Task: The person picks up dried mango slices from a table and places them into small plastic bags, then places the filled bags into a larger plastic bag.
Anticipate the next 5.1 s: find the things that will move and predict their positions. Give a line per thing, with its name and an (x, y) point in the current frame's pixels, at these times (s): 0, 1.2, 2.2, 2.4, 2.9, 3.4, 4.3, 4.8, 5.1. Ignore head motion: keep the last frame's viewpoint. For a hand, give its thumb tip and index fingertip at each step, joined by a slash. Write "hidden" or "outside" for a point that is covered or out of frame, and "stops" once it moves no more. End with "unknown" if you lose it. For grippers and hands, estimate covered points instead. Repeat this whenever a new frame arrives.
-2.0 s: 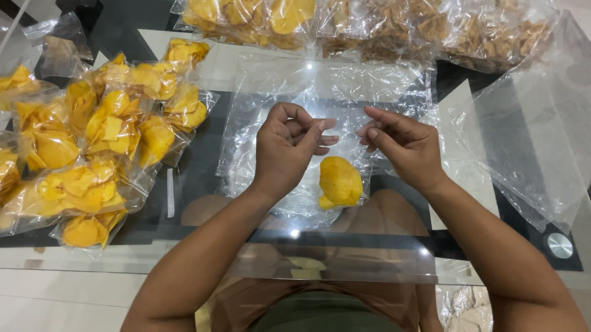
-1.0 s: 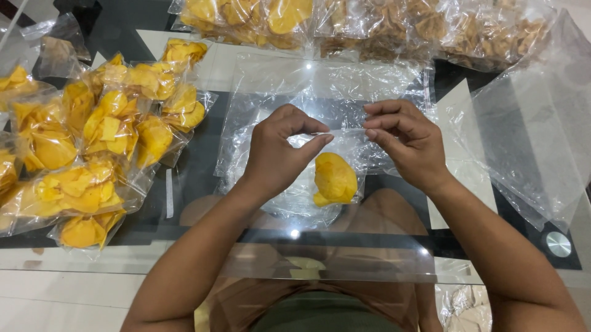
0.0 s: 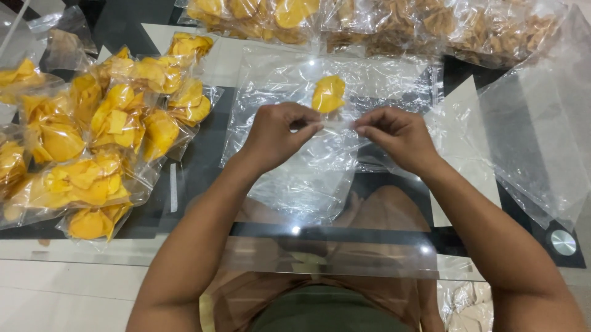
small bag of dried mango: (329, 97) (330, 114) (331, 112) (333, 110) (333, 112) (341, 119) (443, 96) (453, 78) (399, 114)
large clear plastic bag: (334, 112) (334, 112) (334, 112) (334, 112) (334, 112) (334, 112) (334, 112) (331, 110) (316, 127)
left hand: (316, 126)/(319, 118) (317, 153)/(315, 144) (316, 140)/(310, 141) (319, 135)/(311, 135) (322, 131)/(312, 124) (335, 124)/(322, 124) (277, 108)/(262, 101) (278, 113)/(261, 108) (316, 129)/(304, 94)
right hand: (359, 131)/(359, 124) (351, 154)/(352, 146) (354, 139)/(351, 135) (356, 138)/(351, 133) (356, 141)/(351, 135) (367, 127)/(365, 127) (465, 98)/(470, 95) (477, 86)/(491, 63) (431, 116)/(435, 103)

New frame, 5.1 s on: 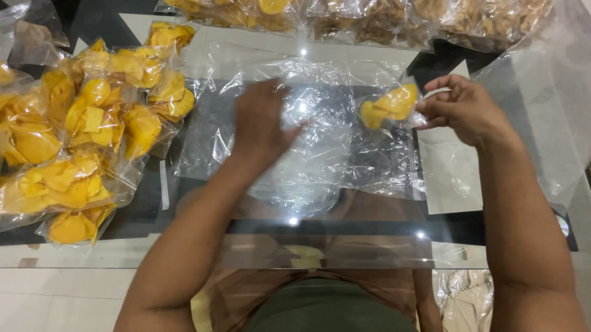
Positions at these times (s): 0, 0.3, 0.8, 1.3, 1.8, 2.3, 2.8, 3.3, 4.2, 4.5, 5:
small bag of dried mango: (392, 105) (363, 119) (331, 120) (284, 114) (238, 98) (237, 94) (248, 89) (241, 70) stops
small bag of dried mango: (57, 92) (57, 92) (57, 92) (57, 92) (57, 92) (57, 92) (57, 92) (57, 92) (57, 92) (122, 97) (223, 105)
large clear plastic bag: (303, 124) (299, 128) (302, 129) (314, 150) (313, 150) (310, 151) (315, 144) (329, 116) (316, 113) stops
left hand: (306, 124)/(291, 87) (357, 192)/(380, 146) (369, 184)/(388, 145) (402, 208)/(419, 177) (412, 215)/(428, 188) (343, 127)/(340, 127) (254, 111)/(265, 86) (274, 97)/(260, 59) (220, 68)/(207, 40) (121, 38)/(62, 20) (96, 29)/(40, 5)
right hand: (424, 106)/(428, 92) (398, 125)/(395, 122) (378, 141)/(366, 127) (367, 124)/(320, 130) (286, 123)/(271, 116) (286, 122)/(276, 115) (286, 125)/(271, 103) (406, 67)/(402, 50) (415, 95)/(439, 60) (413, 94)/(431, 61) (411, 93)/(424, 63)

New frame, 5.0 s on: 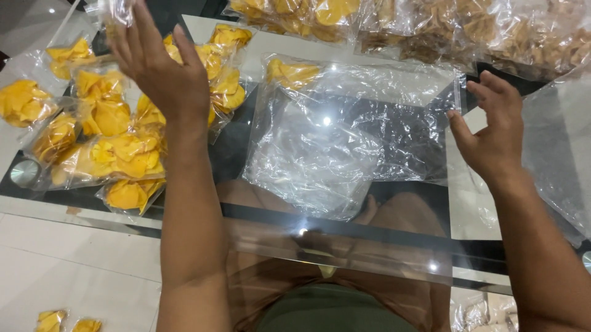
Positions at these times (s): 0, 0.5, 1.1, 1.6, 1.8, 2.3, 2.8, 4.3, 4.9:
small bag of dried mango: (263, 101) (361, 118) (375, 163) (373, 175) (372, 179) (371, 184) (373, 185) (372, 184) (374, 180)
left hand: (174, 26)/(137, 2) (350, 103)/(349, 69) (382, 146)/(345, 96) (376, 152)/(379, 140) (377, 139)/(381, 130) (373, 137)/(383, 125) (367, 138)/(381, 129) (367, 141)/(375, 134) (360, 139)/(376, 131)
right hand: (451, 112)/(468, 84) (415, 145)/(418, 113) (387, 159)/(387, 140) (391, 142)/(391, 133) (387, 145)/(388, 135) (392, 139)/(390, 127) (399, 139)/(395, 126) (391, 146)/(390, 132) (398, 147)/(395, 136)

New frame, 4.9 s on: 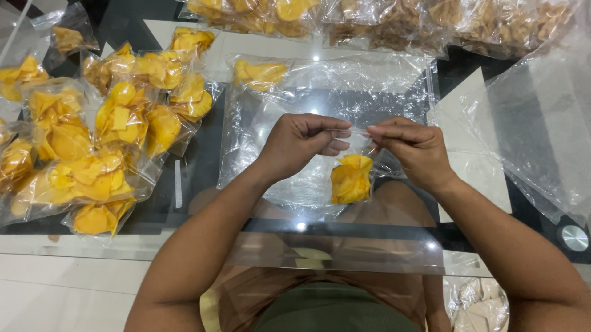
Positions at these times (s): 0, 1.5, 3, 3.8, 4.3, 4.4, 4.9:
small bag of dried mango: (352, 176) (353, 173) (350, 160) (348, 135) (336, 122) (335, 123) (344, 123)
left hand: (334, 135)/(350, 125) (339, 141)/(344, 127) (342, 143)/(341, 123) (333, 124)/(329, 116) (358, 142)/(360, 151) (363, 143)/(360, 152) (376, 170)/(367, 148)
right hand: (374, 139)/(370, 129) (371, 144)/(367, 128) (377, 136)/(370, 136) (398, 130)/(394, 111) (375, 139)/(365, 138) (372, 139)/(364, 139) (373, 135)/(373, 137)

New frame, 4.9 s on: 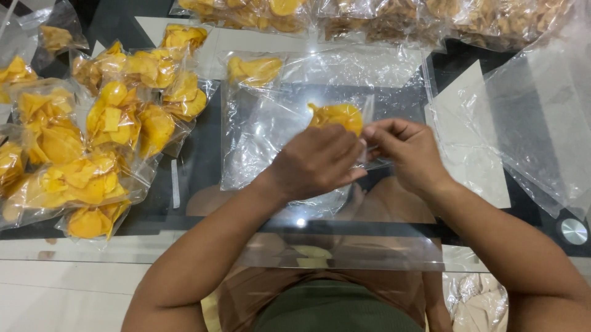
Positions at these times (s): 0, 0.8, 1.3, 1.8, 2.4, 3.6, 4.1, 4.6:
small bag of dried mango: (339, 120) (450, 68) (441, 78) (412, 107) (377, 130) (315, 139) (238, 140) (223, 120)
large clear plastic bag: (327, 114) (323, 110) (323, 110) (315, 118) (295, 127) (300, 133) (298, 142) (301, 146)
left hand: (371, 167)/(362, 145) (262, 76)/(250, 58) (262, 76)/(249, 60) (303, 100)/(295, 76) (364, 153)/(351, 150) (401, 189)/(414, 155) (421, 215)/(432, 184) (419, 230)/(437, 191)
right hand: (369, 131)/(368, 133) (478, 69)/(478, 70) (471, 82)/(478, 68) (451, 103)/(447, 99) (407, 133)/(408, 125) (365, 163)/(358, 162) (336, 150)/(295, 154) (272, 142)/(255, 138)

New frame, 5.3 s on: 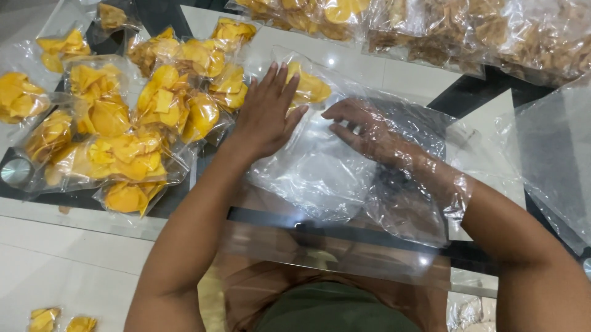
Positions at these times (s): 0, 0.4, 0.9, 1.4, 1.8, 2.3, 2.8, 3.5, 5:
small bag of dried mango: (163, 97) (163, 97) (163, 97) (163, 97) (163, 97) (173, 77) (188, 43) (378, 169) (374, 191)
large clear plastic bag: (358, 150) (361, 151) (357, 150) (357, 137) (360, 121) (359, 126) stops
left hand: (306, 109)/(298, 79) (303, 112)/(306, 77) (299, 110)/(301, 82) (304, 107)/(298, 79) (311, 100)/(297, 69) (214, 92)/(176, 51) (158, 22)/(165, 11) (379, 153)/(372, 140) (371, 147)/(377, 141)
right hand: (332, 128)/(322, 116) (327, 128)/(320, 96) (326, 155)/(307, 137) (352, 135)/(356, 86) (500, 80)/(455, 81) (456, 104)/(480, 76) (456, 109)/(474, 81) (381, 167)/(381, 158) (389, 151)/(384, 141)

